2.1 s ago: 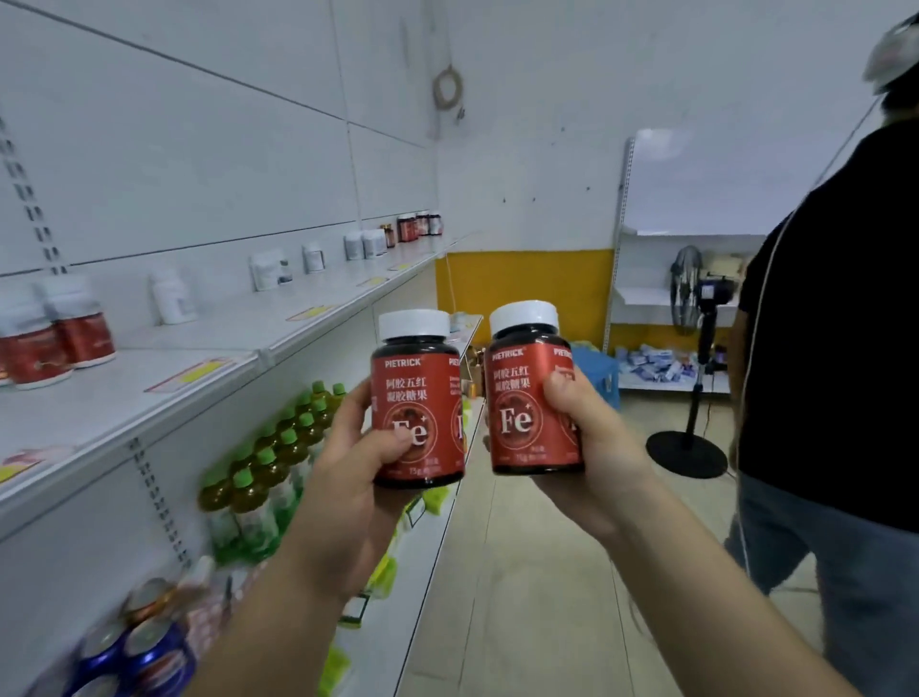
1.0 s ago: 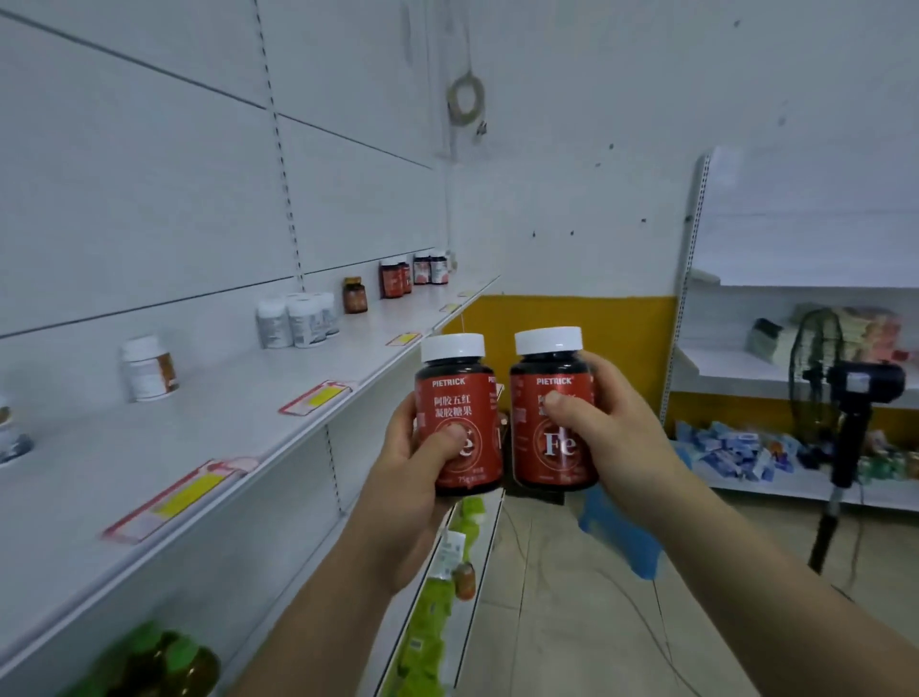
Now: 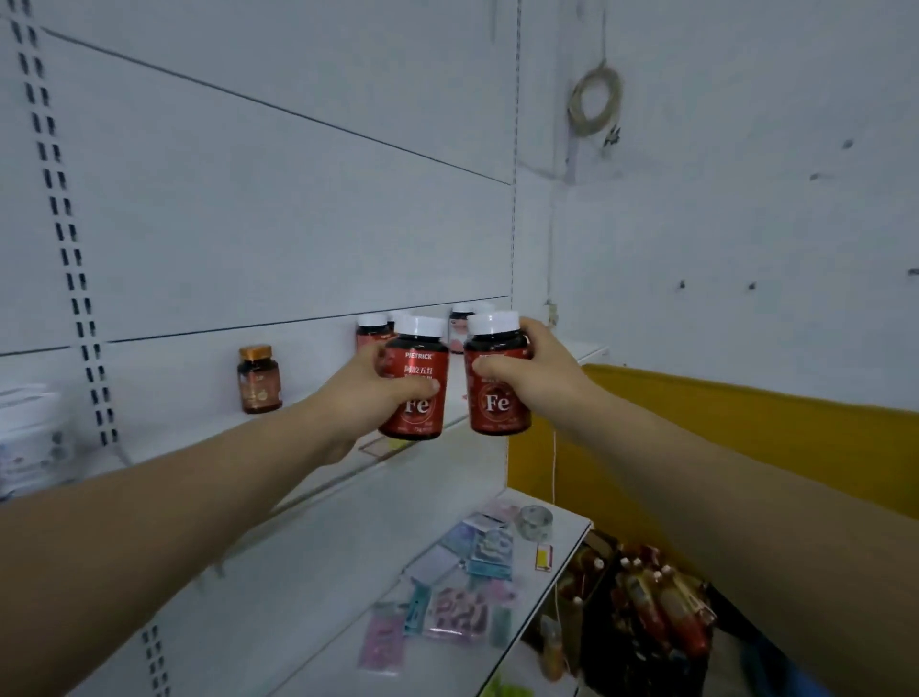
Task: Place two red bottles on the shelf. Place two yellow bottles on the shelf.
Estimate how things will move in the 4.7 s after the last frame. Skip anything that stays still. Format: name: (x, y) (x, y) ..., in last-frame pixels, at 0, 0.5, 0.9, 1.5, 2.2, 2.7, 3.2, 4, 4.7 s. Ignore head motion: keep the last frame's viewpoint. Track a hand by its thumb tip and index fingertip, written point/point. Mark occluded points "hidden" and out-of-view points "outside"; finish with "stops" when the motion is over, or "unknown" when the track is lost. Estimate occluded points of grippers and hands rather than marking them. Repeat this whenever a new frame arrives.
red Fe bottle with white cap: (415, 378) (417, 358) (428, 348) (422, 341) (437, 317) hidden hidden hidden hidden
red Fe bottle with white cap: (497, 374) (449, 342) (454, 337) (453, 333) (465, 314) hidden hidden hidden hidden
left hand: (440, 386)/(411, 345) (421, 371)/(394, 346) (421, 368)/(387, 340) (413, 361)/(377, 331) (271, 451)/(192, 388) unknown
right hand: (469, 360)/(494, 326) (430, 341)/(430, 318) (429, 344)/(424, 319) (423, 346)/(419, 321) (235, 343)/(196, 292) unknown

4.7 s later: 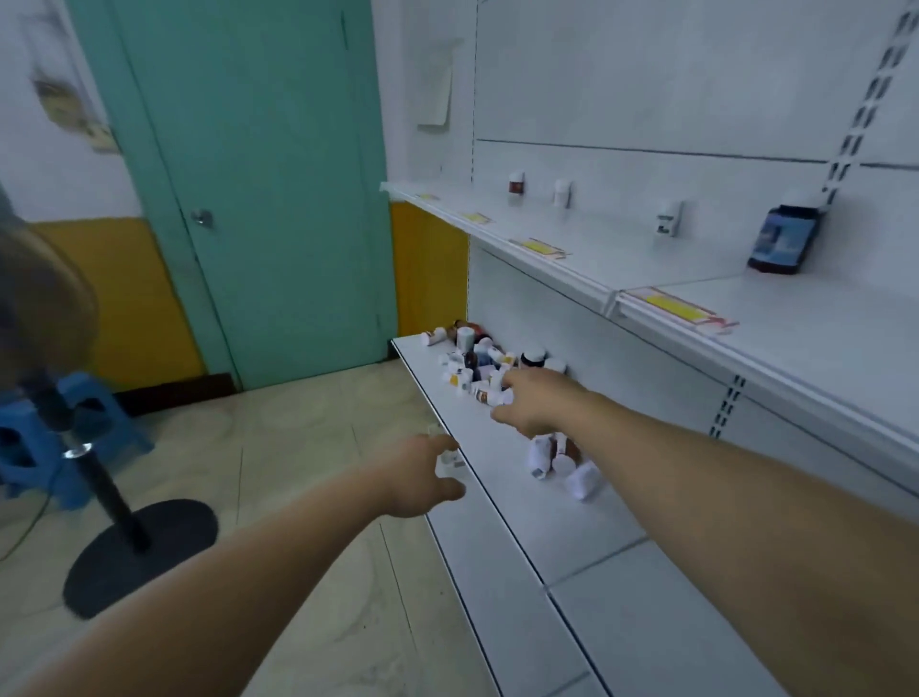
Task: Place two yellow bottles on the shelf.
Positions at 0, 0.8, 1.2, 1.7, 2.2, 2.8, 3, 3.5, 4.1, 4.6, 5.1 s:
small white bottle with yellow label: hidden (454, 374) (454, 374) (452, 377) (417, 301) (396, 227) (387, 217) (416, 180) (515, 194) (553, 195) (561, 195)
small white bottle with yellow label: hidden (461, 383) (461, 383) (459, 389) (443, 321) (409, 233) (398, 220) (431, 168) (548, 197) (571, 197) (580, 198)
left hand: (466, 481)/(456, 436) (413, 364)/(416, 355) (433, 366)/(445, 359) (446, 373)/(454, 372) (419, 294)/(428, 289) (393, 223)/(399, 205) (382, 212)/(393, 198) (415, 183)/(416, 161) (513, 200)/(521, 179) (547, 196)/(561, 181) (555, 196)/(568, 182)
right hand: (492, 408)/(504, 393) (459, 365)/(473, 365) (454, 379)/(465, 367) (461, 382)/(467, 386) (443, 313)/(445, 311) (415, 222)/(407, 217) (399, 211)/(401, 204) (433, 165)/(436, 148) (545, 192)/(559, 181) (573, 192)/(585, 184) (576, 199)/(593, 186)

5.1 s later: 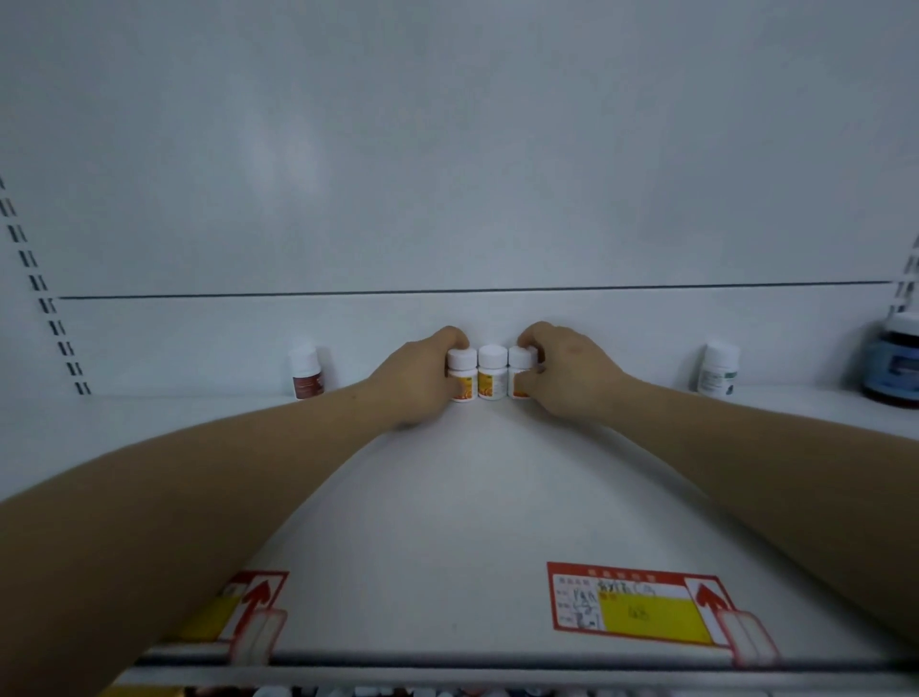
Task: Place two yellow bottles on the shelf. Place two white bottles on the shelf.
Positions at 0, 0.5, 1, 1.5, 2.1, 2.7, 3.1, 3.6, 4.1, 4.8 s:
small white bottle with yellow label: (461, 374) (472, 374) (479, 372) stops
small white bottle with yellow label: (521, 372) (531, 374) (538, 370) stops
left hand: (459, 380)/(465, 350) (469, 378)/(474, 346) (481, 394)/(481, 332) (433, 416)/(419, 362) outside outside outside outside outside unknown
right hand: (516, 377)/(520, 345) (520, 352)/(521, 342) (525, 378)/(532, 340) (521, 353)/(519, 299) outside/(65, 548) outside outside outside outside unknown

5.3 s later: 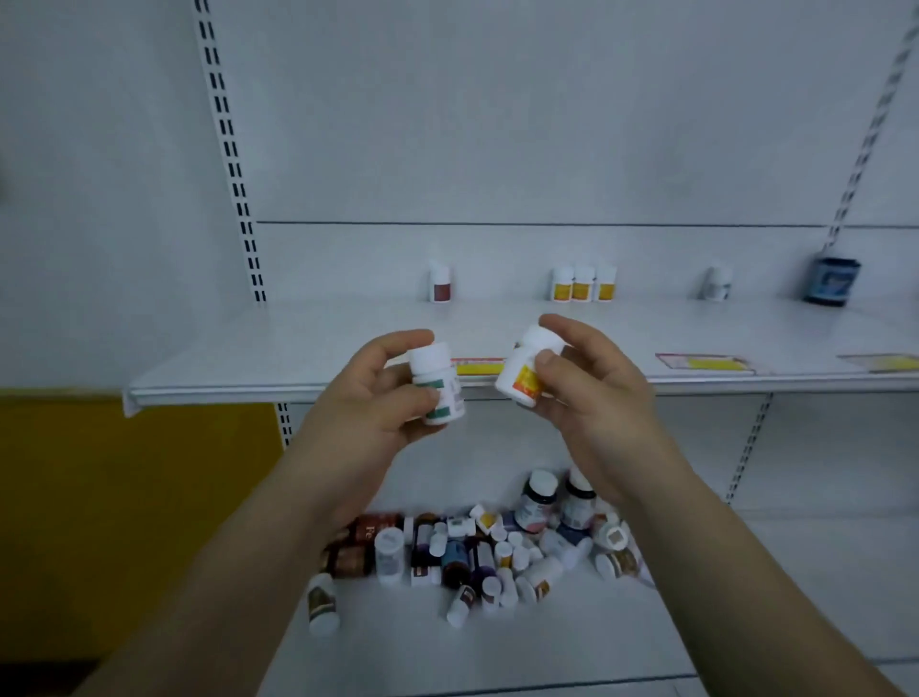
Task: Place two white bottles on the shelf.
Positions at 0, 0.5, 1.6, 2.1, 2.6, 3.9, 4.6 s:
small white bottle with green label: (437, 384) (522, 313) (569, 310) (576, 312) (711, 313) (723, 280) (738, 286)
small white bottle with yellow label: (528, 366) (571, 303) (572, 295) stops
left hand: (433, 396)/(438, 337) (524, 317)/(530, 284) (576, 319)/(572, 291) (585, 320)/(578, 285) (715, 318)/(712, 278) (734, 289)/(725, 265) (744, 276)/(735, 262)
right hand: (532, 353)/(534, 321) (564, 294)/(562, 275) (571, 290)/(573, 273) (584, 304)/(590, 292) (782, 325)/(775, 318) (801, 328)/(772, 310) (800, 327)/(771, 309)

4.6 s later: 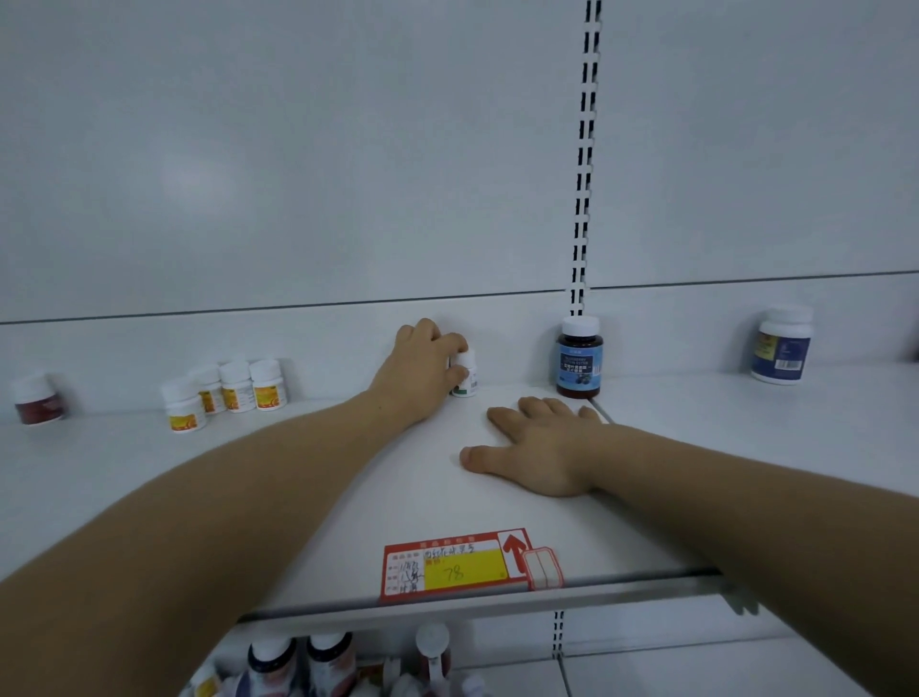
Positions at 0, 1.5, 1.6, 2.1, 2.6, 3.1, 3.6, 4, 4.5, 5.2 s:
small white bottle with green label: (458, 374) hidden hidden hidden hidden hidden hidden (426, 379) (426, 379) hidden
left hand: (461, 362)/(461, 340) outside outside outside outside outside outside unknown
right hand: (460, 453)/(489, 408) outside outside outside outside outside outside outside unknown

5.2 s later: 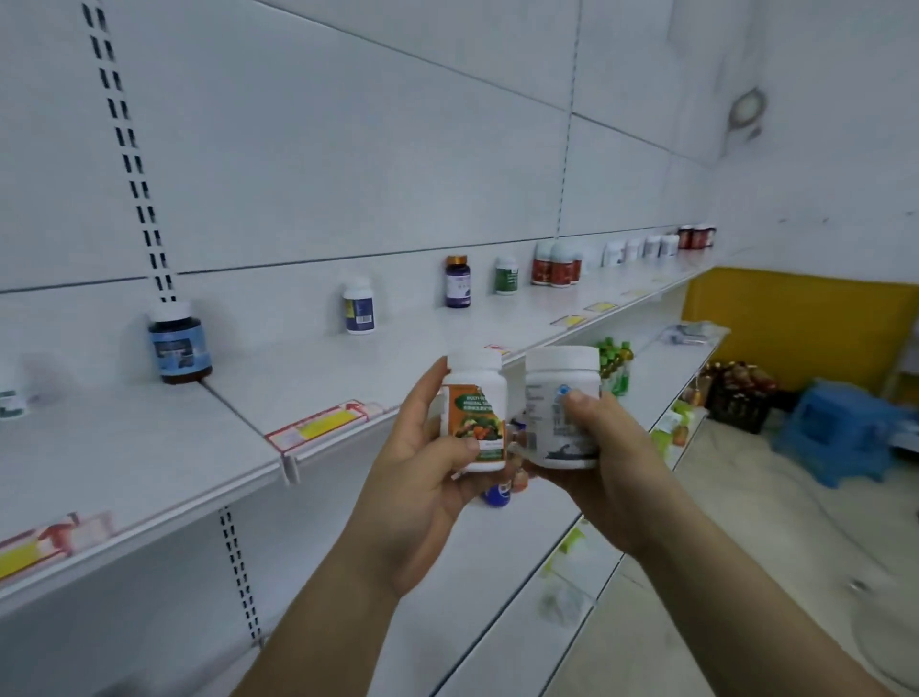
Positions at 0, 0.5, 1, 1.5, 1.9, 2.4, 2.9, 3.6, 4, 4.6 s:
white bottle with orange and green label: (474, 411) (608, 334) (695, 308) (676, 271) (699, 261) (737, 248) (694, 244) (680, 254) (675, 255) (646, 260)
wide white jar with grey label: (561, 407) (670, 321) (731, 298) (704, 269) (719, 260) (751, 251) (718, 244) (687, 248) stops
left hand: (473, 449)/(462, 365) (606, 358)/(601, 302) (697, 325)/(685, 285) (677, 281)/(671, 255) (703, 266)/(695, 250) (742, 253)/(733, 239) (701, 251)/(687, 237) (690, 256)/(679, 243) (688, 258)/(675, 244) (661, 263)/(648, 250)
right hand: (545, 402)/(533, 375) (681, 311)/(656, 309) (746, 289)/(719, 282) (709, 262)/(697, 258) (719, 253)/(713, 250) (750, 245)/(746, 242) (717, 239)/(716, 235) (687, 247)/(680, 239) (686, 245)/(682, 238) (670, 261)/(646, 262)

